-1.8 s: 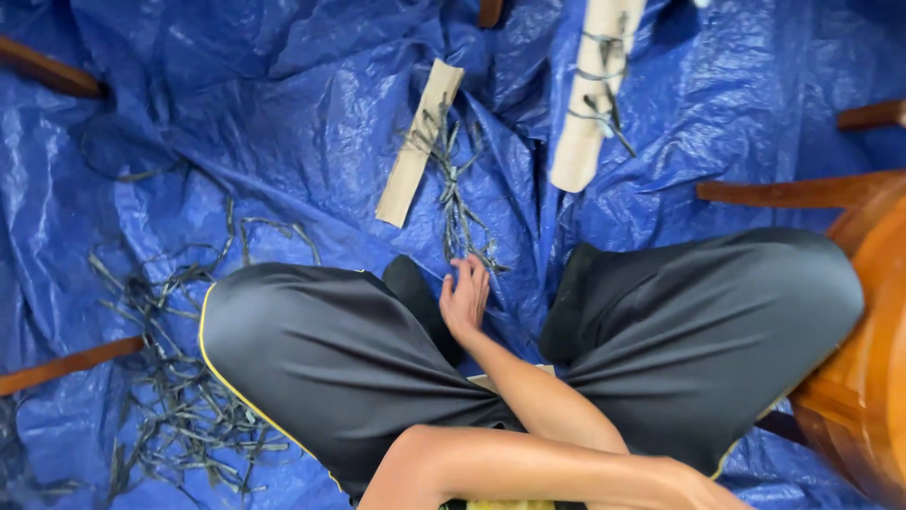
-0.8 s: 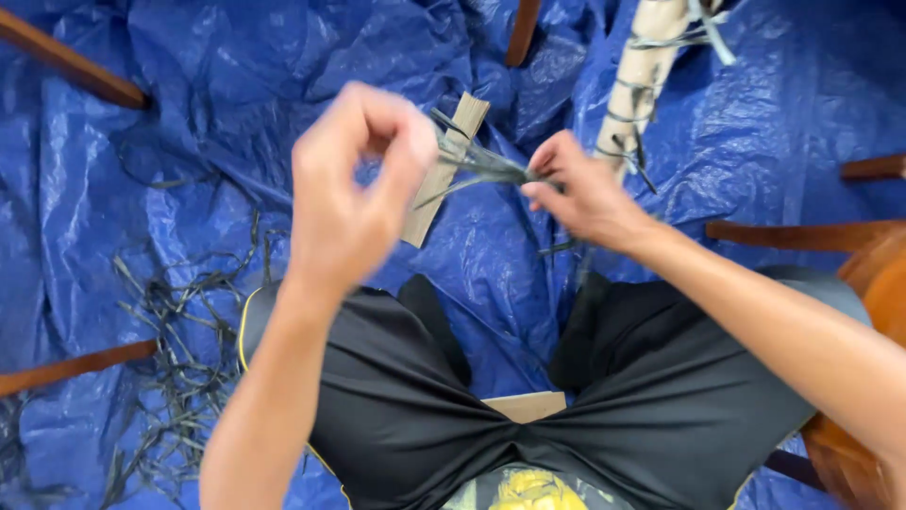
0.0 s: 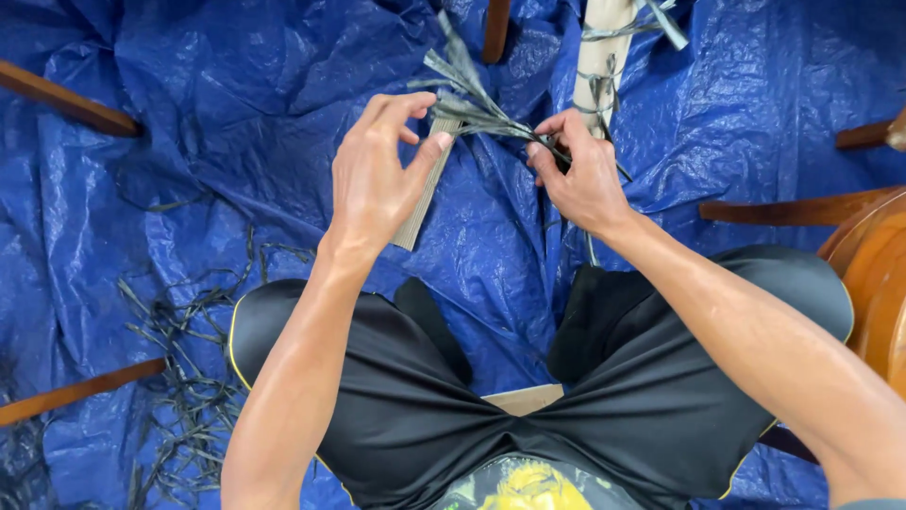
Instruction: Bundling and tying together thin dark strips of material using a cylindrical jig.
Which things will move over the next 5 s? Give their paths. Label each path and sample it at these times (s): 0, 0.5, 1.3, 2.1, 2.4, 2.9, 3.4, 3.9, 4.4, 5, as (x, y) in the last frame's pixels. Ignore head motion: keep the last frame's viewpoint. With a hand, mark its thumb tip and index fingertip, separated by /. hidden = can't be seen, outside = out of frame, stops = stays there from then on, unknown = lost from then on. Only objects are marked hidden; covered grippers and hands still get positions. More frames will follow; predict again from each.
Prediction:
bunch of dark plastic strips: (527, 135) (513, 144) (498, 228) (464, 179) (526, 142) stops
single dark plastic strip: hidden (461, 133) (389, 125) (453, 132) (403, 135) (483, 115) (728, 133) (603, 155) (607, 153) (596, 160)
left hand: (443, 137)/(427, 96) (430, 131)/(427, 120) (269, 33)/(270, 49) (436, 100)/(431, 106) (323, 39)/(330, 59) (418, 62)/(410, 73) (507, 73)/(503, 64) (539, 146)/(559, 111) (539, 154)/(556, 137) (521, 146)/(528, 145)
right hand: (532, 146)/(541, 134) (517, 153)/(527, 142) (496, 236)/(504, 218) (434, 190)/(435, 164) (457, 211)/(455, 224) (467, 184)/(445, 127) (718, 48)/(722, 62) (614, 145)/(587, 141) (619, 144)/(586, 132) (612, 183)/(633, 185)

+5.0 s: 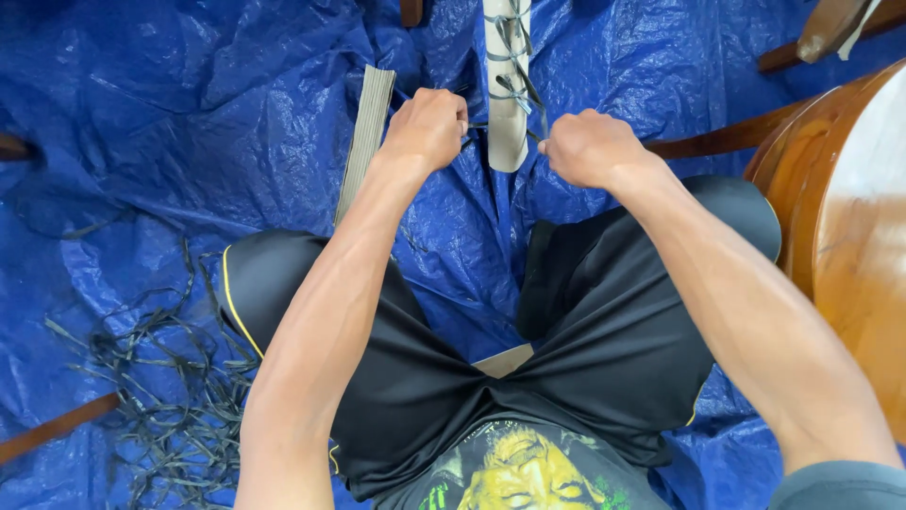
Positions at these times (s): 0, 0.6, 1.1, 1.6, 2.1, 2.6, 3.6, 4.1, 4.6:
single dark plastic strip: (527, 133) (518, 141) (516, 155) (525, 134) (510, 134) (512, 133) (518, 129) (521, 121) (509, 121)
left hand: (452, 130)/(458, 128) (489, 150)/(487, 147) (484, 147)/(477, 147) (498, 165)/(495, 151) (502, 137)/(500, 141) (521, 167)/(507, 169) (507, 117)/(499, 131) (490, 109)/(504, 121) (443, 101)/(462, 114)
right hand: (545, 153)/(566, 153) (517, 162)/(527, 161) (495, 205)/(503, 200) (498, 161)/(506, 160) (527, 133)/(520, 125) (522, 131)/(523, 123) (520, 138)/(525, 131) (548, 121)/(551, 127) (559, 112)/(554, 128)

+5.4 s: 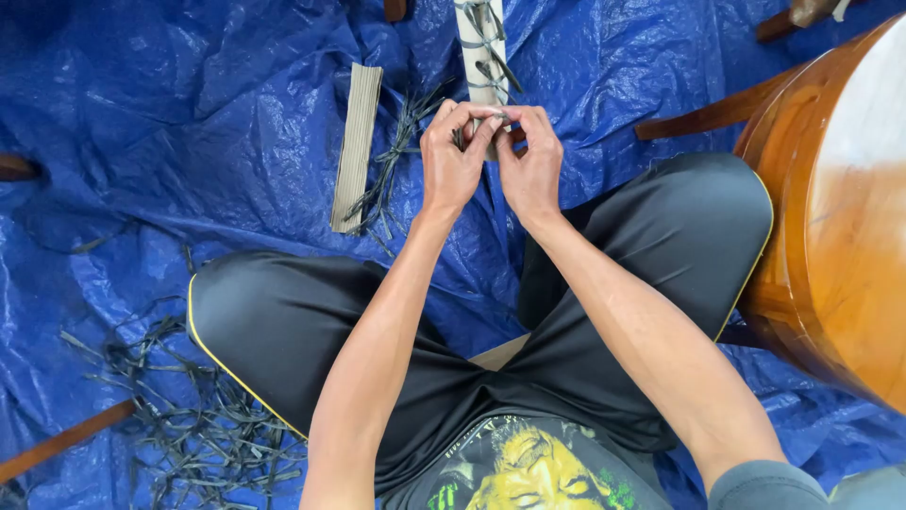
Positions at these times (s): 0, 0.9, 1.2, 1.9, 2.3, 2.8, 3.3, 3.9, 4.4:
left hand: (496, 118)/(493, 110) (484, 127)/(471, 131) (494, 119)/(483, 122) (480, 121)/(483, 109) (489, 128)/(490, 113) (488, 120)/(483, 112) (483, 110)/(473, 94) (489, 125)/(481, 123) (489, 127)/(485, 123)
right hand: (505, 121)/(503, 112) (503, 114)/(501, 113) (494, 123)/(493, 114) (517, 104)/(511, 107) (513, 104)/(517, 106) (504, 115)/(506, 112) stops

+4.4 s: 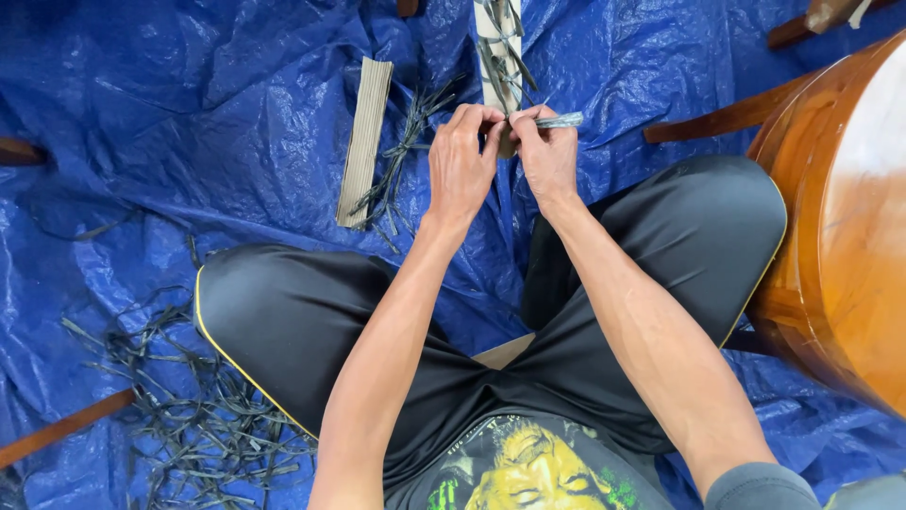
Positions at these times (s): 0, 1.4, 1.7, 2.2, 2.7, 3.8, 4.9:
single dark plastic strip: (508, 119) (515, 114) (519, 118) (520, 120) (516, 117) (531, 118) (531, 118)
left hand: (500, 123)/(496, 118) (500, 123)/(489, 124) (502, 128)/(489, 130) (503, 132)/(489, 129) (499, 136)/(492, 132) (505, 146)/(480, 105) (517, 148)/(490, 116)
right hand: (518, 115)/(512, 126) (567, 90)/(547, 102) (575, 82)/(554, 100) (590, 83)/(577, 88) (562, 85)/(543, 92) (618, 84)/(641, 66) (568, 174)/(567, 163)

